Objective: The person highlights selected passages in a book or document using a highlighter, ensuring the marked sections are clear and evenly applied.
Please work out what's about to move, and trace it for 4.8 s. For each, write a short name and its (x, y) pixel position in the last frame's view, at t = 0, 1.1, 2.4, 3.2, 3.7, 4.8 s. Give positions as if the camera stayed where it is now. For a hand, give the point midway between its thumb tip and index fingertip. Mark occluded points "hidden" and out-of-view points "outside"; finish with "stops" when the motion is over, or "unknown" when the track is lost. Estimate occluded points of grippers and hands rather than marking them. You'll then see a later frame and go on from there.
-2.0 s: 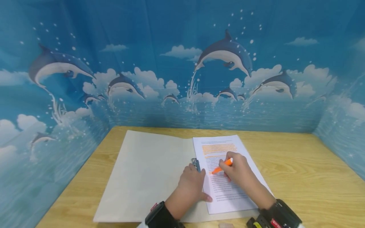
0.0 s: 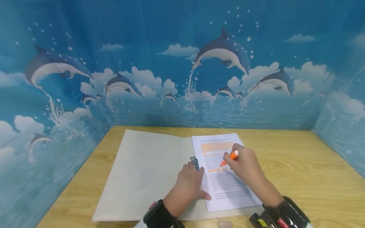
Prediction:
orange highlighter: (229, 159) (219, 173) (222, 174) (226, 172) (230, 172) (239, 172)
right hand: (227, 158) (218, 171) (222, 172) (226, 170) (230, 169) (237, 170)

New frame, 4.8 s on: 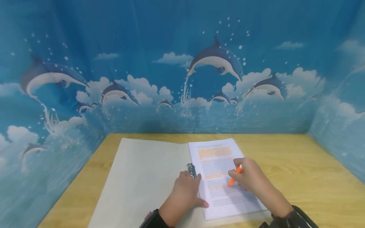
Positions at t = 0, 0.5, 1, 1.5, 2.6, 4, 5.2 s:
orange highlighter: (235, 177) (240, 177) (245, 177) (249, 176) (253, 174) (219, 182) (220, 185)
right hand: (233, 175) (235, 174) (240, 171) (243, 170) (249, 168) (218, 181) (220, 184)

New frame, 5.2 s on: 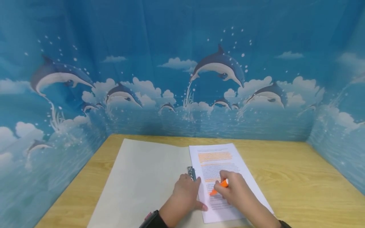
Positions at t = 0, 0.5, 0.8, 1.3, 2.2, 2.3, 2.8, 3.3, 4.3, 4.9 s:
orange highlighter: (220, 187) (223, 186) (225, 186) (230, 186) (240, 183) (241, 183) (246, 181) (250, 180) (253, 174) (224, 186)
right hand: (220, 187) (222, 186) (224, 185) (229, 184) (237, 180) (238, 180) (242, 179) (245, 177) (248, 172) (222, 186)

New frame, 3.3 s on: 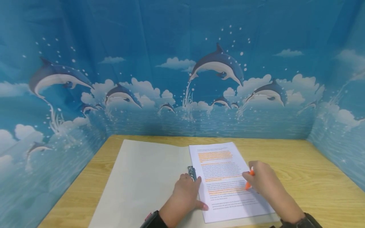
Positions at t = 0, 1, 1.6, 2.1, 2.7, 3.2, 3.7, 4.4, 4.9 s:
orange highlighter: (250, 179) (253, 173) (224, 186) (222, 189) (223, 189) (228, 188) (232, 186) (242, 186) (250, 184)
right hand: (245, 176) (248, 171) (222, 185) (220, 188) (224, 189) (226, 188) (233, 186) (242, 185) (250, 184)

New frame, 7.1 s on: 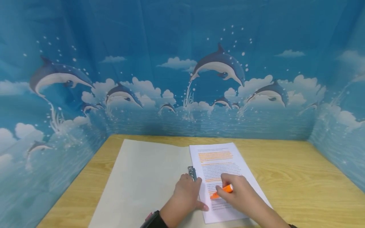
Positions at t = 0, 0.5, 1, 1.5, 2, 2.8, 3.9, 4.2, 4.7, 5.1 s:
orange highlighter: (222, 192) (223, 192) (224, 192) (227, 191) (233, 191) (247, 189) (264, 187) (263, 187) (230, 190) (224, 194)
left hand: (201, 196) (200, 196) (200, 207) (200, 208) (202, 210) (202, 209) (201, 210) (200, 210) (201, 209) (202, 205)
right hand: (221, 191) (223, 191) (224, 192) (228, 190) (235, 190) (248, 188) (262, 186) (261, 186) (231, 189) (224, 193)

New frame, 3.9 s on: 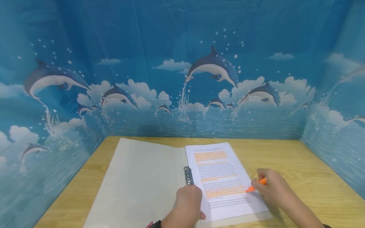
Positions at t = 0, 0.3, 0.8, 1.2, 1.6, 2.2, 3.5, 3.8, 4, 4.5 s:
orange highlighter: (257, 185) (256, 185) (224, 188) (218, 193) (217, 193) (220, 193) (234, 191) (239, 179) (242, 178) (234, 188)
right hand: (255, 185) (254, 184) (225, 187) (218, 191) (216, 193) (220, 192) (233, 189) (238, 179) (241, 177) (234, 187)

